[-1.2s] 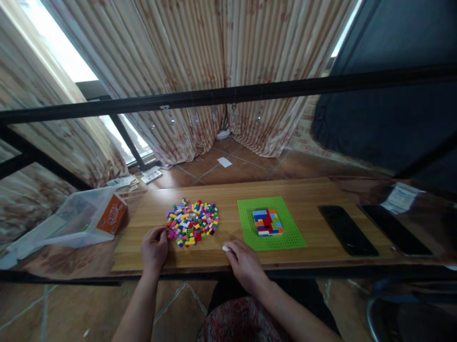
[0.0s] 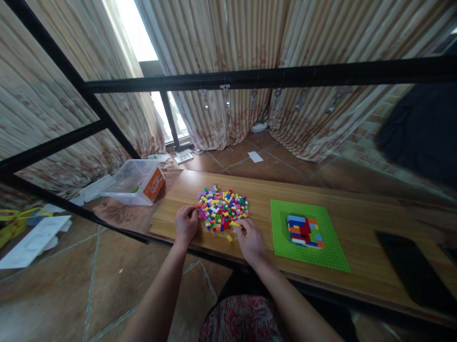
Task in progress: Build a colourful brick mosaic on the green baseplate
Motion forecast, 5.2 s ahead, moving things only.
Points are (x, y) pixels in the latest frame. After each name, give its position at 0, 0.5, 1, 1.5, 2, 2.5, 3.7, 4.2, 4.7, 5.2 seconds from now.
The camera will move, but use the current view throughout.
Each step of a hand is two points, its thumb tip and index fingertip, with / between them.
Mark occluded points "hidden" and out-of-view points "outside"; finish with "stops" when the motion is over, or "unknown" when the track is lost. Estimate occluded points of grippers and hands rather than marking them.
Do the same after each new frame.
long yellow brick: (236, 224) (244, 224) (245, 223) (245, 222) (246, 225) stops
small yellow brick: (229, 237) (216, 252) (200, 268) stops
small yellow brick: hidden hidden hidden hidden hidden hidden hidden (266, 246) (271, 246) (275, 249)
left hand: (196, 210)/(198, 211) (202, 257)/(201, 250) (199, 239)/(199, 235) (212, 236)/(210, 229) (214, 230)/(213, 223) (215, 224)/(218, 221) (259, 237)/(257, 243) (260, 240)/(260, 244) (261, 242)/(263, 247) (265, 246)/(260, 252)
right hand: (235, 226)/(233, 226) (245, 228)/(242, 225) (248, 227)/(245, 218) (248, 227)/(245, 221) (250, 229)/(248, 228) (252, 230)/(249, 224) (260, 233)/(257, 241) (265, 235)/(259, 243) (261, 240)/(256, 239) (265, 244)/(260, 246)

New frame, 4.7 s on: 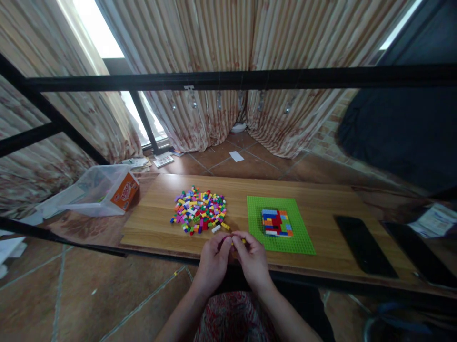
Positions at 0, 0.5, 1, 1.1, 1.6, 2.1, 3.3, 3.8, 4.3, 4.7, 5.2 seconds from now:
small yellow brick: (243, 241) (248, 244) (236, 250) (235, 249) hidden hidden hidden hidden hidden hidden hidden
left hand: (234, 238)/(237, 244) (237, 242)/(235, 248) (237, 245)/(234, 252) (236, 245)/(233, 252) (234, 244)/(232, 251) (236, 245)/(233, 252) (209, 229)/(210, 225) (202, 215)/(203, 215) (218, 227)/(222, 228) (228, 240)/(229, 246) (216, 231)/(216, 237)
right hand: (234, 237)/(231, 237) (238, 240)/(234, 242) (240, 239)/(239, 251) (241, 239)/(239, 251) (235, 243)/(234, 246) (235, 244)/(234, 247) (224, 220)/(223, 215) (230, 215)/(224, 214) (219, 225)/(219, 222) (229, 242)/(229, 242) (233, 227)/(233, 226)

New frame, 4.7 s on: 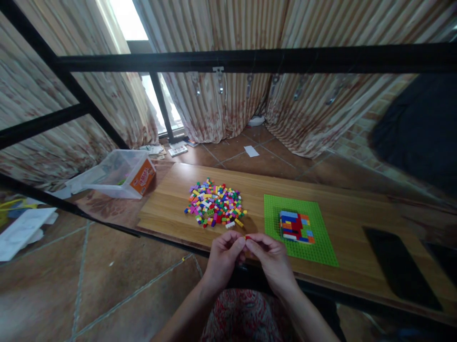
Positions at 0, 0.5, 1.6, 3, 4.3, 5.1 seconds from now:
left hand: (246, 238)/(245, 245) (231, 227)/(230, 232) (207, 216)/(208, 213) (227, 219)/(226, 233) (196, 209)/(197, 206) (227, 235)/(227, 238)
right hand: (246, 240)/(245, 240) (248, 224)/(248, 223) (235, 197)/(235, 195) (229, 227)/(227, 230) (216, 191)/(215, 191) (225, 232)/(224, 235)

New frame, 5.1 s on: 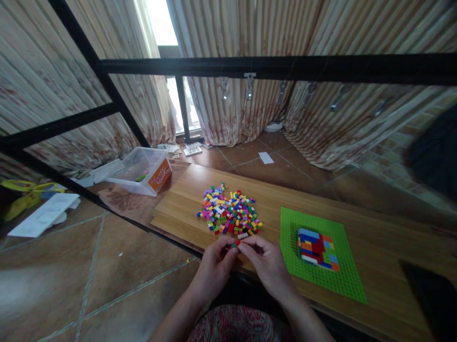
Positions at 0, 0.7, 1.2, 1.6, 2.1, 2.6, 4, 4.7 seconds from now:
small red brick: (238, 243) (255, 268) (254, 269) (253, 270) (252, 270) hidden hidden hidden
left hand: (242, 248)/(241, 250) (252, 266)/(251, 274) (255, 271)/(248, 281) (254, 272)/(249, 283) (253, 268)/(247, 280) (256, 266)/(255, 278) (234, 218)/(232, 223) (211, 213)/(212, 213)
right hand: (240, 244)/(238, 247) (260, 262)/(252, 269) (254, 265)/(253, 276) (255, 267)/(255, 279) (255, 266)/(255, 274) (258, 253)/(245, 263) (246, 213)/(241, 210) (249, 216)/(245, 209)

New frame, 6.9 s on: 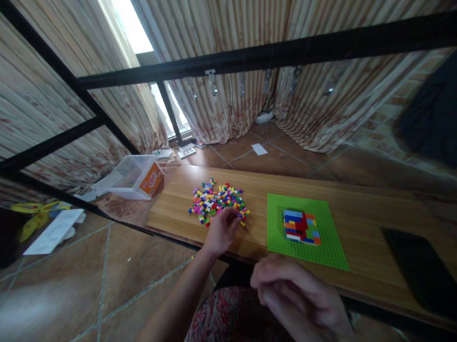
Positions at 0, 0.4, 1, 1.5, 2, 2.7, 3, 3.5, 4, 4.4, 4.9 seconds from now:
small pink brick: hidden hidden hidden (227, 201) (282, 225) (299, 216) (294, 212) (292, 211) stops
left hand: (242, 219)/(241, 218) (226, 223)/(228, 222) (207, 215)/(210, 211) (209, 216)/(212, 212) (219, 209)/(221, 210) (282, 215)/(277, 215) (286, 219)/(280, 213) (286, 211)/(281, 210) (283, 212)/(277, 209) (283, 211)/(276, 209) (285, 211)/(280, 210)
right hand: (265, 282)/(262, 268) (243, 226)/(237, 221) (208, 191)/(211, 193) (225, 199)/(226, 201) (284, 228)/(281, 223) (302, 215)/(296, 215) (299, 214)/(292, 212) (293, 212)/(288, 208) (293, 215)/(288, 211) stops

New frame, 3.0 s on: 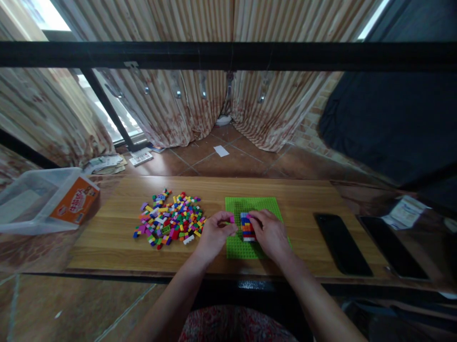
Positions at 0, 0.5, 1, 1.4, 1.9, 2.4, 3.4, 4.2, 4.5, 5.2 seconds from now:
left hand: (240, 227)/(235, 221) (239, 218)/(236, 216) (236, 219)/(232, 216) (236, 218)/(232, 216) (238, 218)/(235, 216) (241, 222)/(238, 220) (239, 230)/(244, 216) (239, 230)/(244, 215) (240, 234)/(244, 211) (236, 249)/(237, 221)
right hand: (252, 218)/(247, 216) (247, 217)/(243, 213) (247, 219)/(244, 216) (247, 219)/(245, 218) (248, 220)/(245, 219) (248, 227)/(244, 218) (244, 218)/(242, 212) (245, 219)/(243, 215) (259, 218)/(260, 206) (263, 230)/(264, 219)

